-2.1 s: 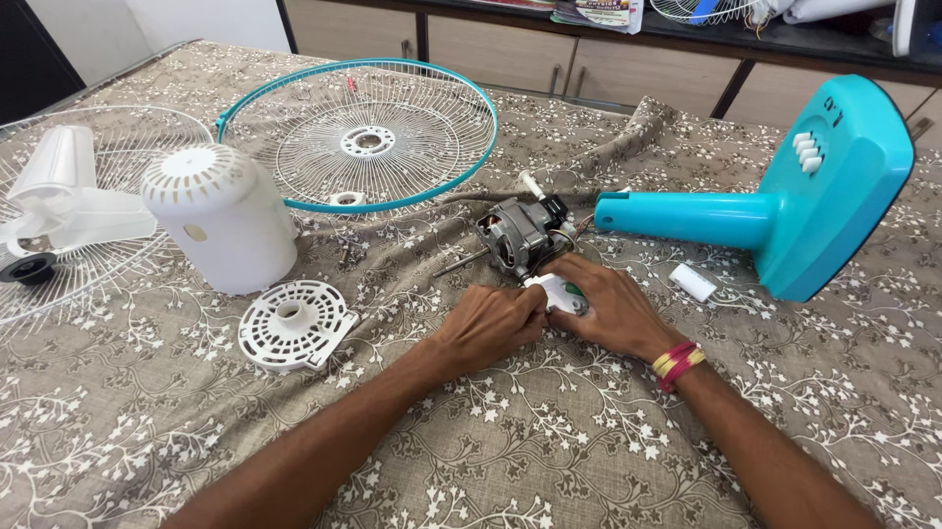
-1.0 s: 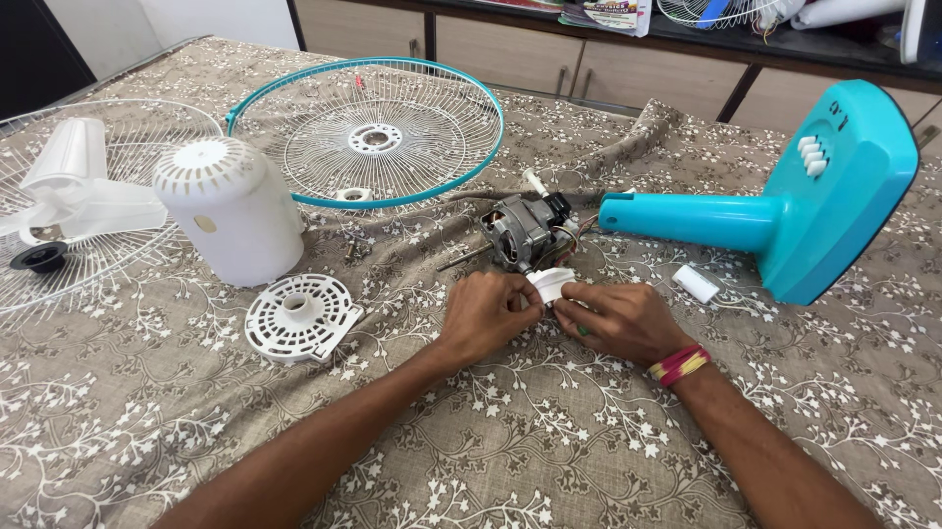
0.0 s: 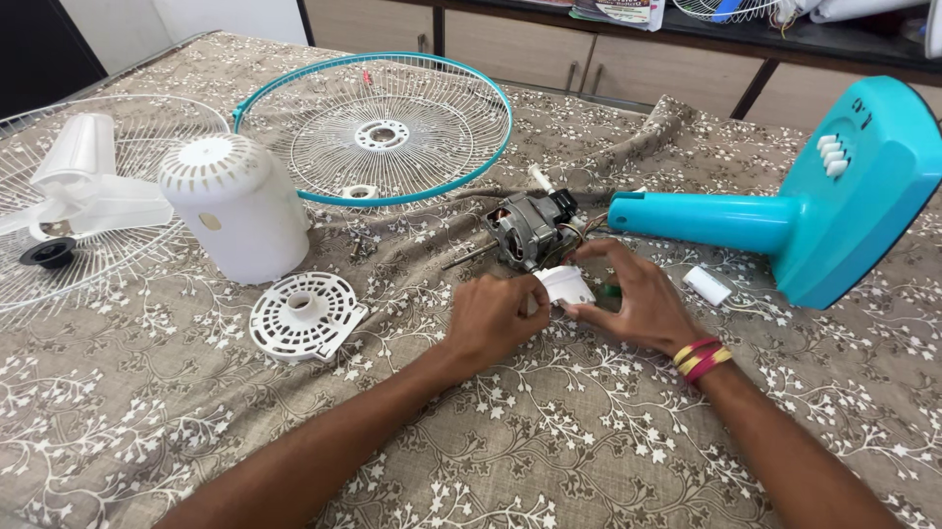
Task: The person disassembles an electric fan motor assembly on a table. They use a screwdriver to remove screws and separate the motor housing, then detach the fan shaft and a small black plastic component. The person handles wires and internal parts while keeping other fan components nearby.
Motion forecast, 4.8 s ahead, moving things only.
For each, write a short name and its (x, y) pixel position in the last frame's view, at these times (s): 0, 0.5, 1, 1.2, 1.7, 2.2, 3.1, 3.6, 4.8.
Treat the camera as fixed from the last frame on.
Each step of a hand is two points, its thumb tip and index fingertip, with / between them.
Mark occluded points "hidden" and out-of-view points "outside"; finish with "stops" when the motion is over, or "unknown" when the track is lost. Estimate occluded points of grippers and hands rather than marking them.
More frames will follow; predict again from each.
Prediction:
green screwdriver: (611, 292) (610, 294) (607, 299) (607, 299) (606, 298) (607, 293) (624, 271) (624, 279) (699, 224)
left hand: (540, 310)/(535, 306) (548, 305)/(535, 305) (546, 306)/(537, 304) (551, 305)/(539, 303) (515, 272)/(516, 266) (497, 253)/(501, 249) (485, 222)/(470, 227) (529, 222)/(494, 216) (531, 187)/(526, 217)
right hand: (565, 312)/(580, 255) (574, 318)/(572, 264) (574, 316)/(568, 259) (573, 319)/(566, 261) (563, 315)/(571, 268) (569, 307)/(580, 262) (586, 271)/(595, 252) (584, 291)/(584, 271) (669, 262)/(675, 228)

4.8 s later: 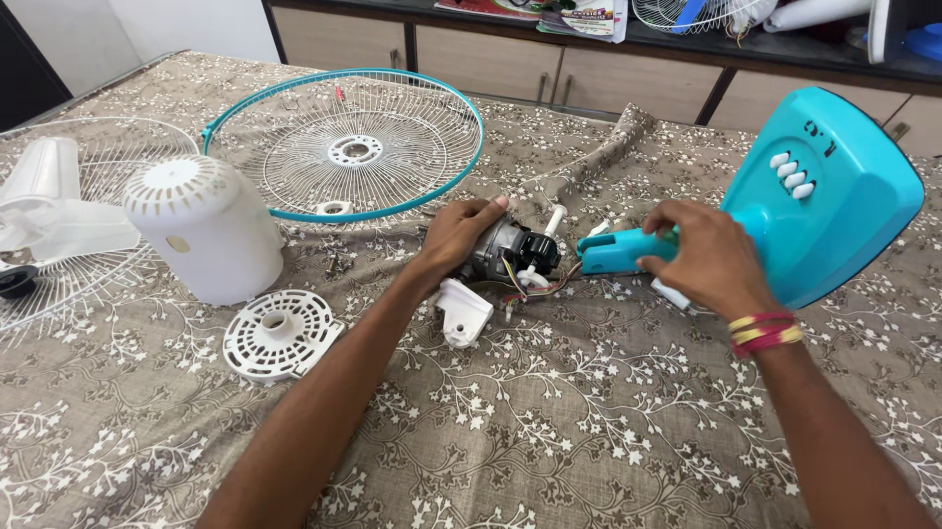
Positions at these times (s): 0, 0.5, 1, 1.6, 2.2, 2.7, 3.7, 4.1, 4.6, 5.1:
fan motor assembly with white bracket: (506, 253) (502, 244) (500, 244) (496, 245) (495, 249) (507, 259) (482, 311) (487, 320) (477, 340) (487, 344)
green screwdriver: (667, 232) (616, 277) (573, 292) (559, 318) (571, 295) (591, 303) (530, 386) (521, 401) (576, 372) (638, 338)
left hand: (503, 201)/(500, 229) (479, 194)/(480, 214) (476, 195)/(480, 219) (474, 198)/(481, 219) (461, 196)/(474, 209) (500, 209)/(491, 212) (513, 272)/(480, 273) (525, 275)/(507, 275) (538, 344)/(564, 317) (562, 316)/(552, 298)
right hand: (640, 270)/(644, 237) (591, 288)/(583, 242) (544, 290)/(562, 266) (525, 319)/(523, 291) (536, 285)/(538, 272) (558, 286)/(557, 276) (493, 375)/(502, 361) (486, 388)/(501, 381) (494, 416)/(503, 419) (670, 278)/(629, 318)

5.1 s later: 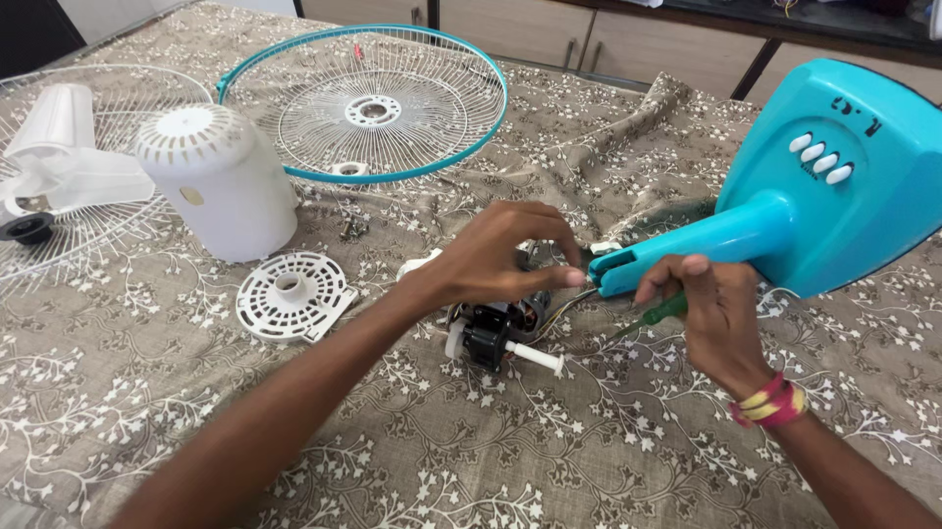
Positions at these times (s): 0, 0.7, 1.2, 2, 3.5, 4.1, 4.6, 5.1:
fan motor assembly with white bracket: (499, 313) (494, 275) stops
green screwdriver: (656, 313) (590, 323) (566, 302) (550, 303) (531, 295) (537, 300) stops
left hand: (579, 287)/(568, 269) (488, 355)/(482, 287) (490, 351)/(483, 284) (489, 343)/(482, 283) (490, 346)/(482, 285) (488, 345)/(481, 288) (489, 348)/(480, 287) (492, 350)/(476, 282)
right hand: (695, 251)/(647, 293) (574, 325)/(570, 312) (570, 304)/(557, 289) (557, 315)/(545, 289) (558, 312)/(544, 290) (556, 313)/(536, 288) (563, 303)/(561, 290) (554, 310)/(541, 286)

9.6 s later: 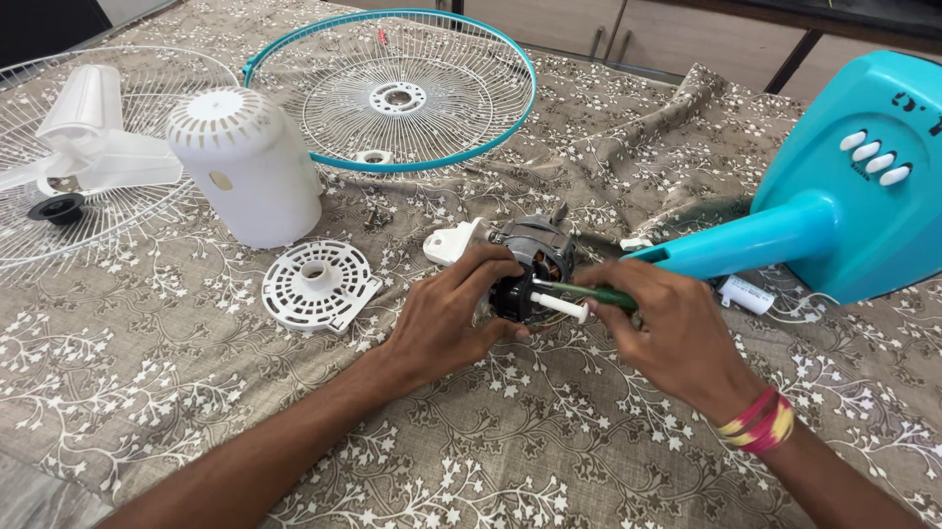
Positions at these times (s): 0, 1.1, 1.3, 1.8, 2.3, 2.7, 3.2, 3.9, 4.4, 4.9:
green screwdriver: (593, 294) (584, 288) (590, 288) (600, 293) (597, 295) (602, 302) (616, 291) (601, 268) (617, 271) (646, 333)
left hand: (524, 336)/(514, 272) (521, 334)/(509, 268) (520, 333)/(509, 269) (524, 332)/(517, 272) (519, 331)/(514, 270) (525, 337)/(521, 274) (532, 336)/(521, 272) (537, 343)/(528, 274) (525, 335)/(525, 272) (525, 334)/(541, 273)
right hand: (596, 305)/(584, 278) (604, 296)/(588, 280) (604, 293)/(587, 280) (606, 303)/(583, 280) (588, 304)/(581, 282) (590, 312)/(583, 288) (608, 304)/(594, 280) (556, 285)/(562, 277) (578, 286)/(583, 285) (609, 345)/(615, 341)

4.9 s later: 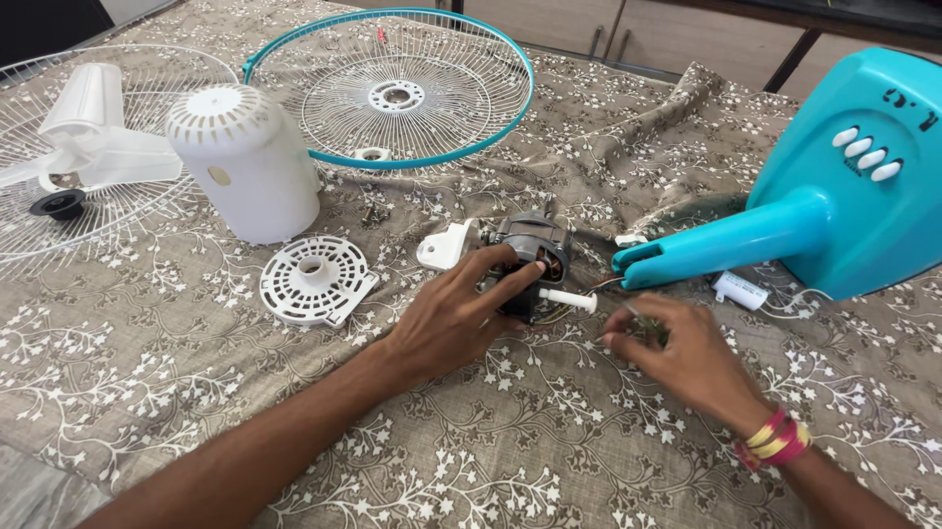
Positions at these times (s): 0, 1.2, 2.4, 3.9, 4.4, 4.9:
green screwdriver: (642, 326) (602, 336) (596, 324) (585, 324) (607, 325) (611, 326)
right hand: (605, 338)/(611, 335) (587, 341)/(583, 329) (593, 332)/(577, 312) (599, 321)/(602, 335) (586, 331)/(589, 317) (588, 333)/(593, 323)

